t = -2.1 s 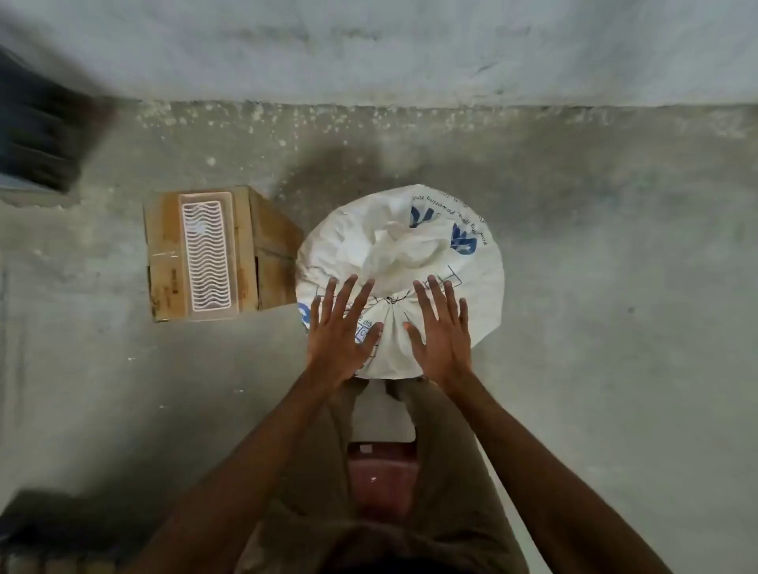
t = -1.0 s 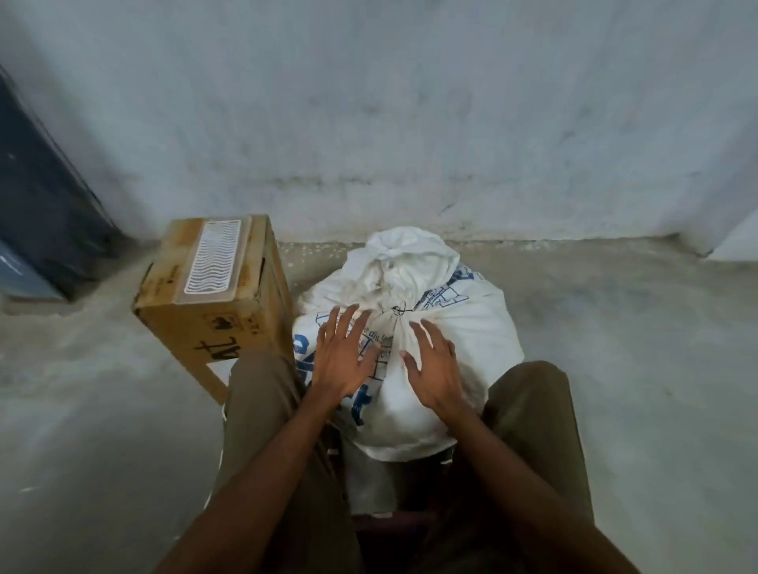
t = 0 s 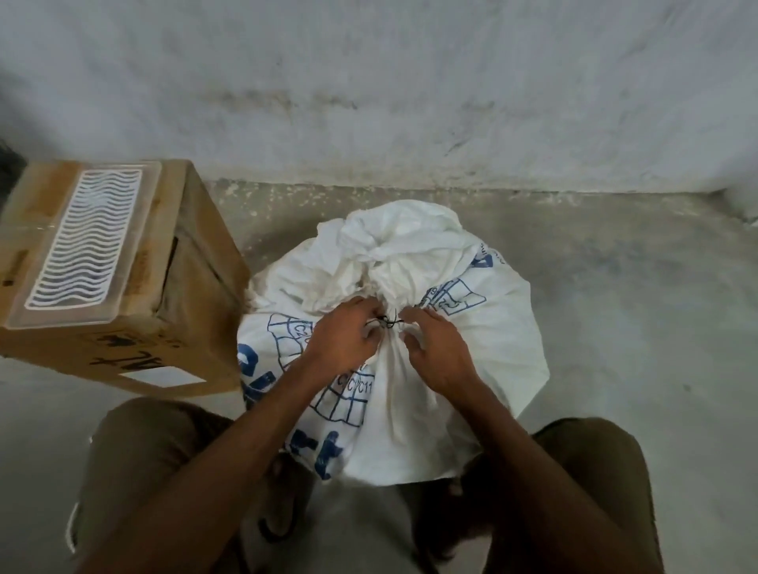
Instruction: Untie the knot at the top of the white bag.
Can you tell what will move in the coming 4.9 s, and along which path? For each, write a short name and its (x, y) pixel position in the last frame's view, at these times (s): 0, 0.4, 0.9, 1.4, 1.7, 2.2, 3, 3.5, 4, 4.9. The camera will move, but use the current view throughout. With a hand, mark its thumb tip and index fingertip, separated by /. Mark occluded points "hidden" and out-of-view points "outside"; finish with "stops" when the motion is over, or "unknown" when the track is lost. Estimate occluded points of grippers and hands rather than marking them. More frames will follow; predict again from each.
left hand: (377, 331)/(383, 317) (380, 325)/(392, 311) (381, 329)/(389, 316) (385, 329)/(394, 319) (385, 339)/(389, 332) (382, 327)/(390, 314) (395, 313)/(396, 315) (394, 323)/(389, 323) (393, 324)/(386, 328) (403, 322)/(394, 315)
right hand: (408, 335)/(401, 316) (413, 327)/(398, 321) (407, 327)/(394, 322) (403, 336)/(392, 330) (407, 343)/(392, 334) (408, 335)/(394, 328) (412, 339)/(394, 328) (416, 340)/(401, 340) (413, 341)/(403, 341) (411, 341)/(395, 324)

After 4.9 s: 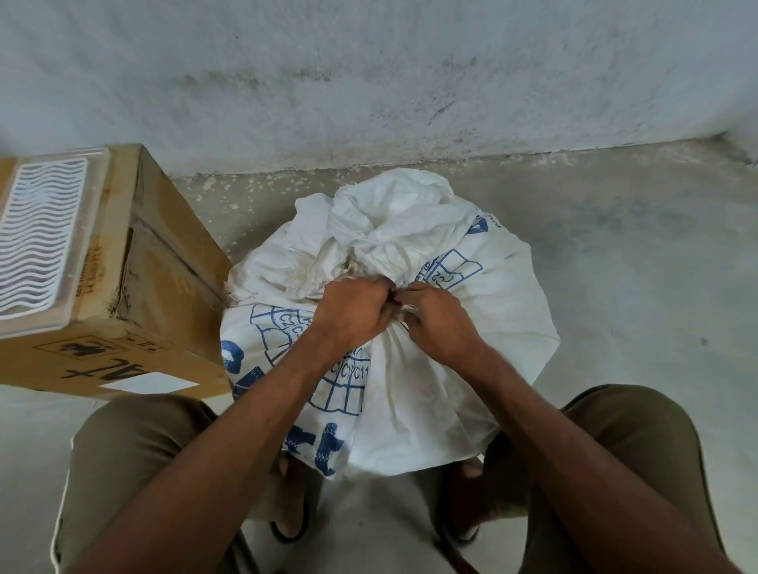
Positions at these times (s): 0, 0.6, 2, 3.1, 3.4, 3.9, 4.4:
thin black rope tie: (393, 293) (369, 295) (370, 296) (374, 293) (377, 294) (376, 290) (379, 286)
left hand: (394, 297)/(385, 292) (340, 274)/(344, 291) (343, 299)/(355, 298) (359, 302)/(363, 294) (368, 299)/(369, 295) (365, 293)/(366, 303) (367, 288)/(370, 292)
right hand: (406, 318)/(387, 302) (381, 299)/(371, 287) (382, 293)/(374, 290) (409, 303)/(390, 296) (404, 304)/(390, 298) (392, 302)/(386, 296) (393, 297)/(388, 290)

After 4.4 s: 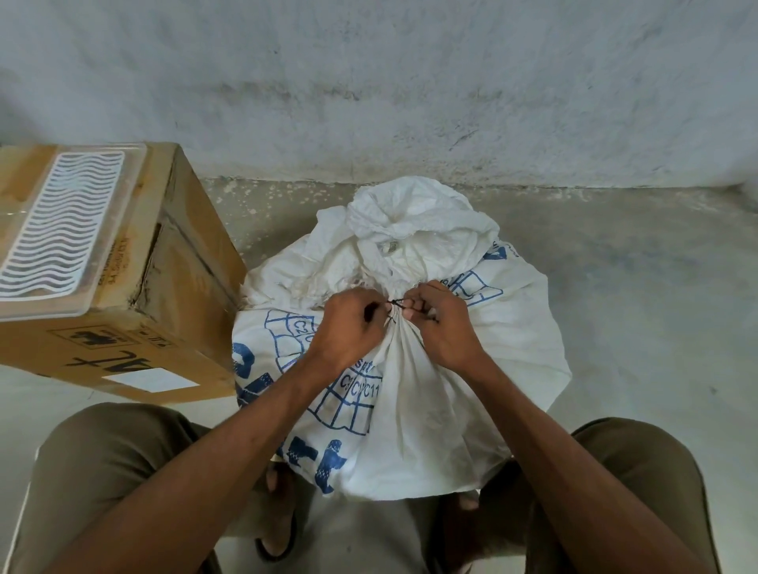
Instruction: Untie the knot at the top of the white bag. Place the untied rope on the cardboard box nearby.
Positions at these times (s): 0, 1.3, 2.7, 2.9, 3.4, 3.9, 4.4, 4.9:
thin black rope tie: (396, 303) (394, 299) (447, 339) (456, 413) (398, 403) (165, 247) (20, 189) (5, 200)
left hand: (384, 304)/(386, 308) (381, 299)/(382, 293) (363, 375)/(379, 328) (390, 413)/(402, 363) (361, 435)/(366, 437) (135, 310)/(149, 299) outside/(4, 223) (32, 230)/(34, 233)
right hand: (408, 315)/(405, 308) (407, 313)/(408, 309) (454, 356)/(455, 353) (471, 414)/(478, 408) (426, 372)/(427, 371) (193, 230)/(194, 226) (44, 169)/(54, 173) (79, 194)/(91, 193)

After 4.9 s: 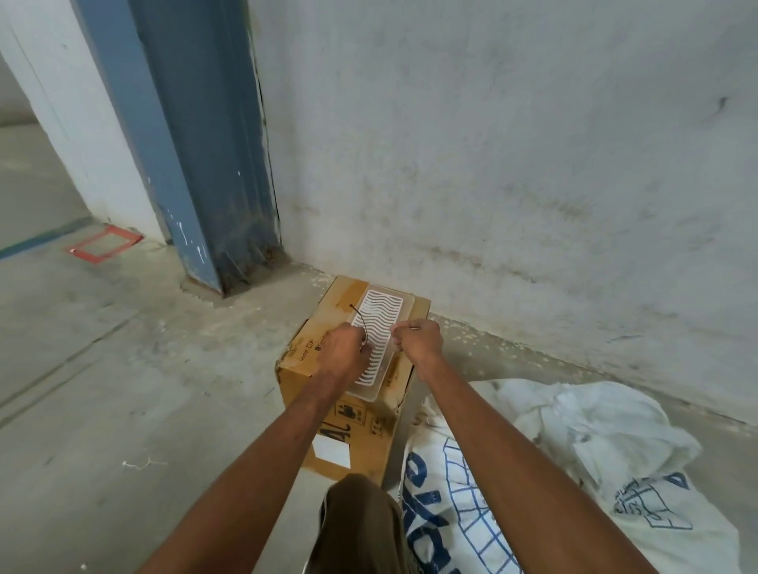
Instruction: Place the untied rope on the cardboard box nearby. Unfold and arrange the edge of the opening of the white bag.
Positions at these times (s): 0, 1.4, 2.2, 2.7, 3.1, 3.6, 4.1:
white woven sack with blue print: (568, 479) (555, 524) (565, 536) (565, 571) outside outside outside
thin black rope tie: (361, 322) (364, 351) stops
left hand: (368, 343)/(364, 343) (559, 511)/(554, 494) (549, 507)/(545, 496) (556, 566)/(556, 539) outside (615, 523)/(573, 459) (605, 553)/(650, 481)
right hand: (393, 329)/(397, 329) (601, 543)/(605, 523) outside/(652, 566) outside (576, 569)/(586, 556) outside (756, 528)/(666, 523)

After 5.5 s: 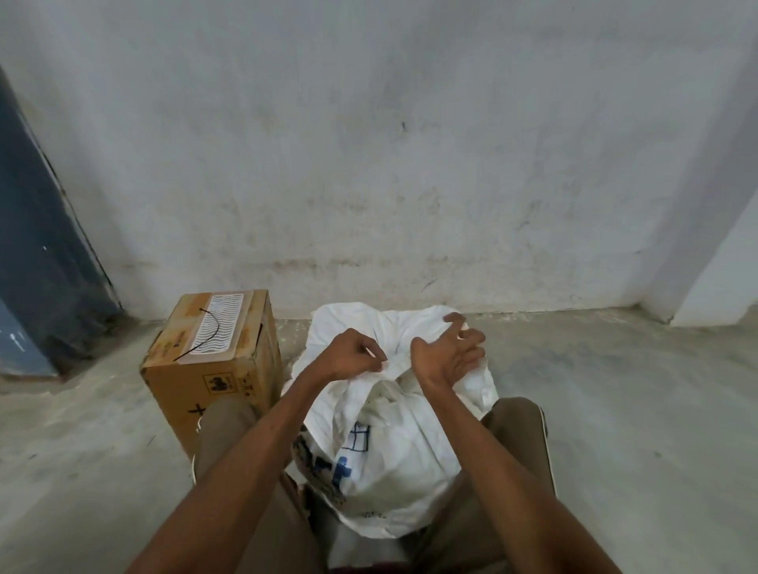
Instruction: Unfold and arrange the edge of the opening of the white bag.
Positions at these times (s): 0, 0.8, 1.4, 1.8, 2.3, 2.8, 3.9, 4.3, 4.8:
white woven sack with blue print: (391, 417) (389, 395) (389, 391) (385, 398) (384, 401) (382, 361) (397, 342) stops
left hand: (377, 369)/(384, 365) (380, 353)/(377, 341) (379, 334)/(368, 317) (363, 346)/(358, 328) (343, 295)/(340, 282) (344, 248)/(334, 242) (353, 244)/(359, 251) (363, 241)/(364, 253) (373, 250)/(371, 259)
right hand: (417, 348)/(443, 328) (401, 345)/(403, 344) (409, 338)/(412, 315) (406, 345)/(413, 324) (429, 299)/(434, 276) (414, 267)/(422, 265) (423, 231)/(423, 237) (428, 238)/(421, 242) (399, 249)/(408, 246)

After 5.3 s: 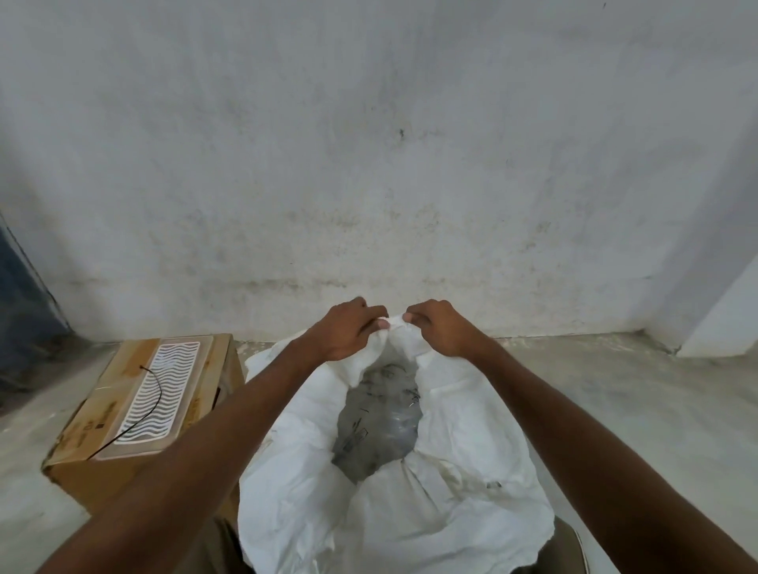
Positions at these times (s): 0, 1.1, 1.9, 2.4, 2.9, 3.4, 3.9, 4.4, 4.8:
white woven sack with blue print: (393, 456) (411, 471) (410, 470) (409, 470) (408, 477) (410, 479) (405, 483) stops
left hand: (385, 320)/(380, 324) (444, 342)/(433, 354) (455, 337)/(452, 346) (471, 341)/(467, 357) (484, 349)/(478, 360) (490, 349)/(492, 355) (490, 351)/(474, 358) (498, 360)/(473, 370) (503, 366)/(506, 331)
right hand: (409, 315)/(423, 331) (462, 331)/(463, 355) (495, 355)/(496, 383) (499, 358)/(496, 376) (511, 374)/(510, 395) (508, 379)/(509, 393) (506, 395)/(515, 393) (507, 389)/(514, 409) (537, 394)/(516, 393)

